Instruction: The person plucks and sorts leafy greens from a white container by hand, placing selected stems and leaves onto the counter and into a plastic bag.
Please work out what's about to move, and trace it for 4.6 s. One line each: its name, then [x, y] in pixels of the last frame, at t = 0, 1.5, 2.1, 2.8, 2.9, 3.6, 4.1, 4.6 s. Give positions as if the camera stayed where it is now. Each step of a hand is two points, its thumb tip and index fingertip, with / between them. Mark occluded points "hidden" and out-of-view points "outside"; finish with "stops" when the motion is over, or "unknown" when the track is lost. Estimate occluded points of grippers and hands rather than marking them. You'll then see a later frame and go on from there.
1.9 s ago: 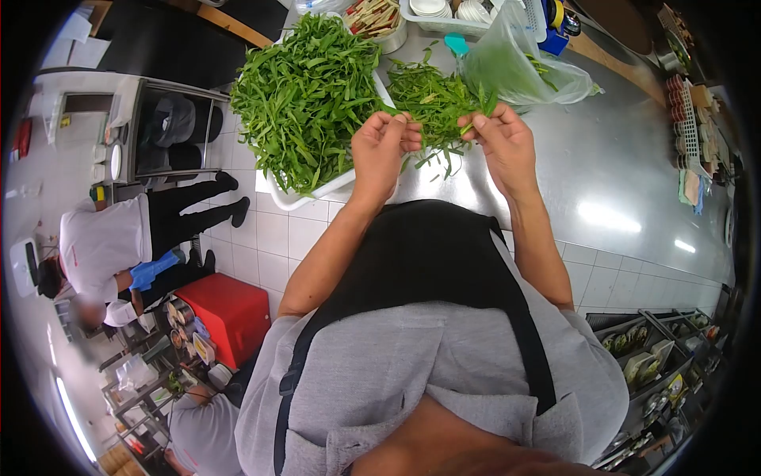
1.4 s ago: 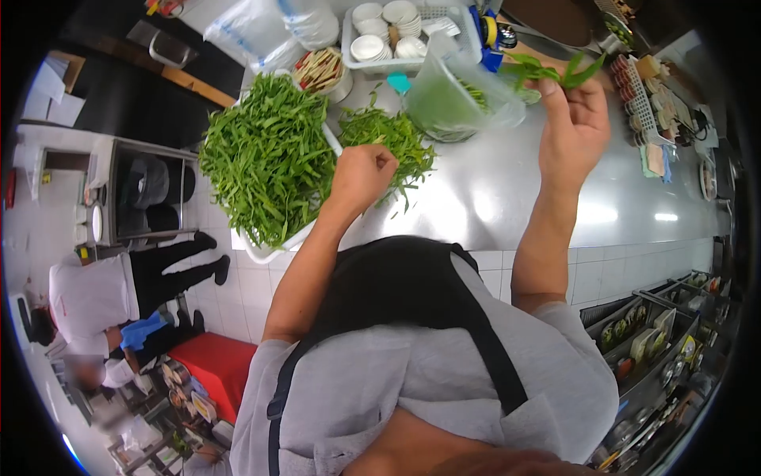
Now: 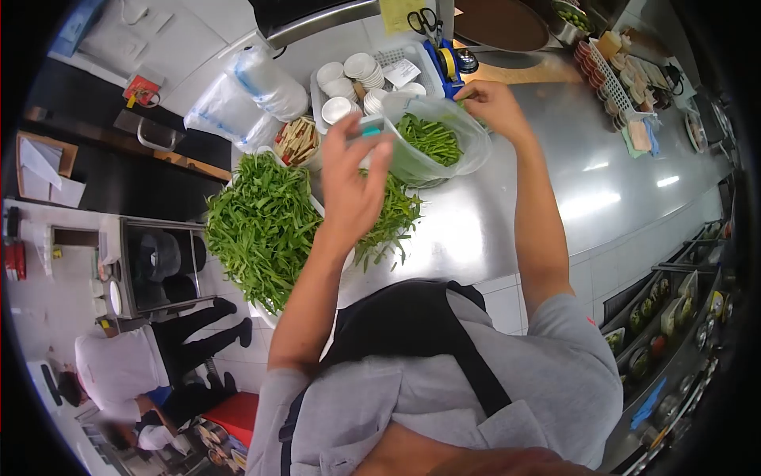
clear plastic bag of greens: [433, 142] [409, 161] [409, 161] [427, 148] [428, 149] [422, 150] stops
leafy green sprig: hidden [388, 230] [397, 215] hidden hidden hidden hidden hidden
left hand: [388, 147]/[384, 136] [302, 218]/[298, 201] [308, 268]/[307, 262] [307, 269]/[306, 262] [306, 270]/[305, 263] [261, 311]/[264, 305] [251, 328]/[258, 323] [298, 292]/[290, 285]
right hand: [465, 105]/[456, 98] [394, 229]/[394, 224] [408, 208]/[403, 201] [467, 111]/[468, 96] [473, 102]/[474, 87] [307, 289]/[298, 286] [292, 302]/[294, 291] [306, 279]/[302, 275]

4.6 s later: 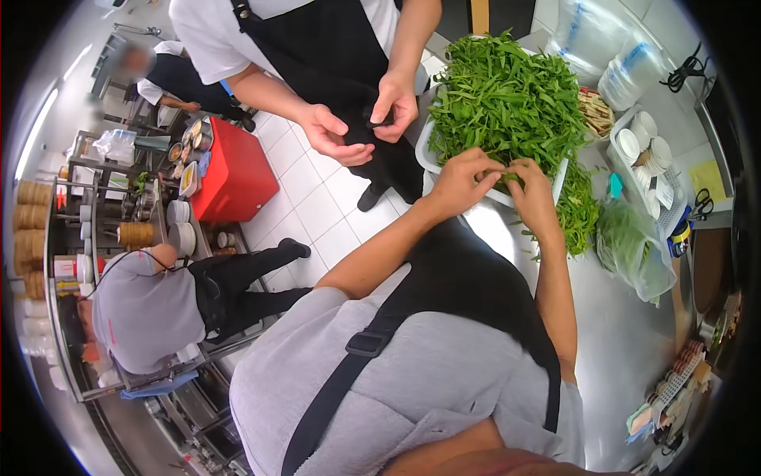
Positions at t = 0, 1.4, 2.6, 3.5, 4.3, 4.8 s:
thin green stem with leaves: [505, 175] [535, 176] [526, 177] [488, 164] [328, 279] [327, 320]
left hand: [497, 176]/[502, 165] [489, 174]/[489, 168] [447, 154]/[448, 151] [322, 176]/[299, 153] outside outside
right hand: [510, 179]/[509, 172] [519, 168]/[518, 167] [526, 173]/[520, 168] [485, 163]/[485, 156] [337, 273]/[334, 269] [334, 318]/[334, 311]

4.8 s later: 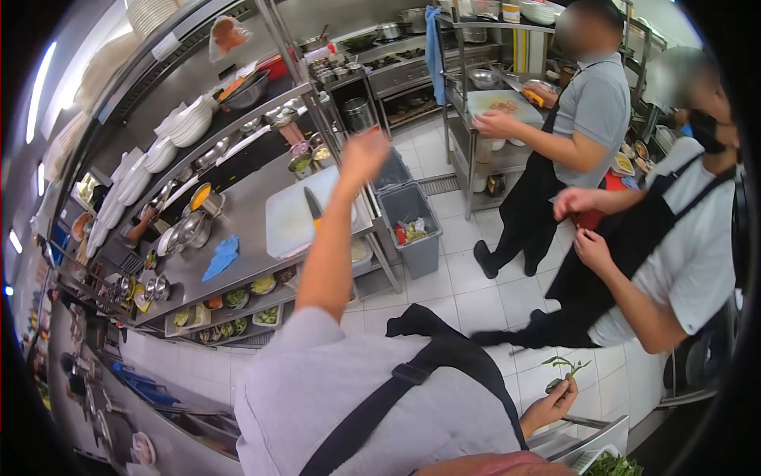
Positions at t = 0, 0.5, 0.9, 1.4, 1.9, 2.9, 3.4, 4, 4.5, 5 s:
thin green stem with leaves: [564, 370] [603, 394] [603, 429] [611, 443] [624, 460] outside outside hidden hidden hidden
left hand: [384, 141]/[382, 144] [506, 373]/[511, 357] [551, 407]/[558, 391] [608, 442]/[608, 441] [635, 450]/[629, 453] outside outside unknown
right hand: [567, 382]/[566, 377] [605, 406]/[606, 398] [602, 441]/[603, 434] [604, 449]/[604, 443] outside outside outside outside outside unknown

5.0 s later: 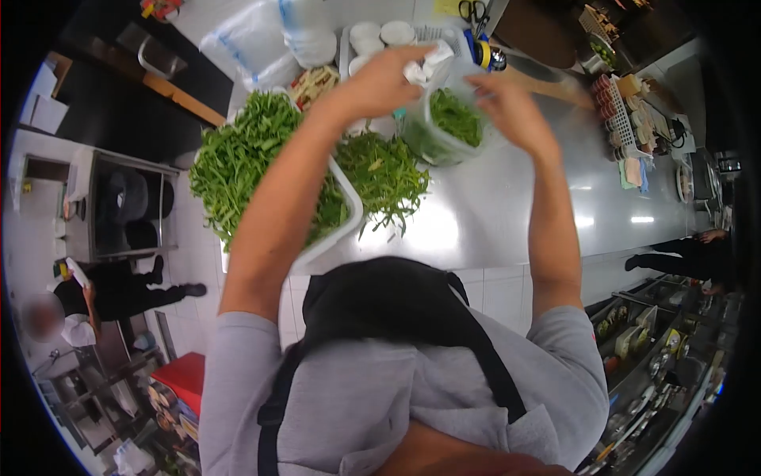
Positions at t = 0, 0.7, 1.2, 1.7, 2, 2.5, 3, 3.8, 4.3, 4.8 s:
small clump of green leaves: hidden [296, 242] [323, 223] hidden hidden hidden hidden hidden hidden hidden
leafy green sprig: hidden hidden hidden hidden [307, 232] [386, 195] [412, 182] [419, 183] [444, 147] hidden
left hand: [417, 89]/[435, 49] [238, 261]/[256, 262] [246, 258]/[260, 259] [252, 254]/[264, 259] [257, 247]/[263, 259] [259, 252]/[267, 255] [372, 257]/[375, 249] [393, 192]/[393, 185] [380, 182]/[384, 179] [364, 192]/[370, 185]
right hand: [481, 101]/[470, 80] [302, 247]/[307, 235] [332, 223]/[327, 220] [332, 207]/[323, 201] [320, 234]/[319, 230] [401, 192]/[389, 189] [416, 186]/[418, 177] [446, 171]/[439, 172] [459, 129]/[457, 124] [498, 108]/[496, 93]

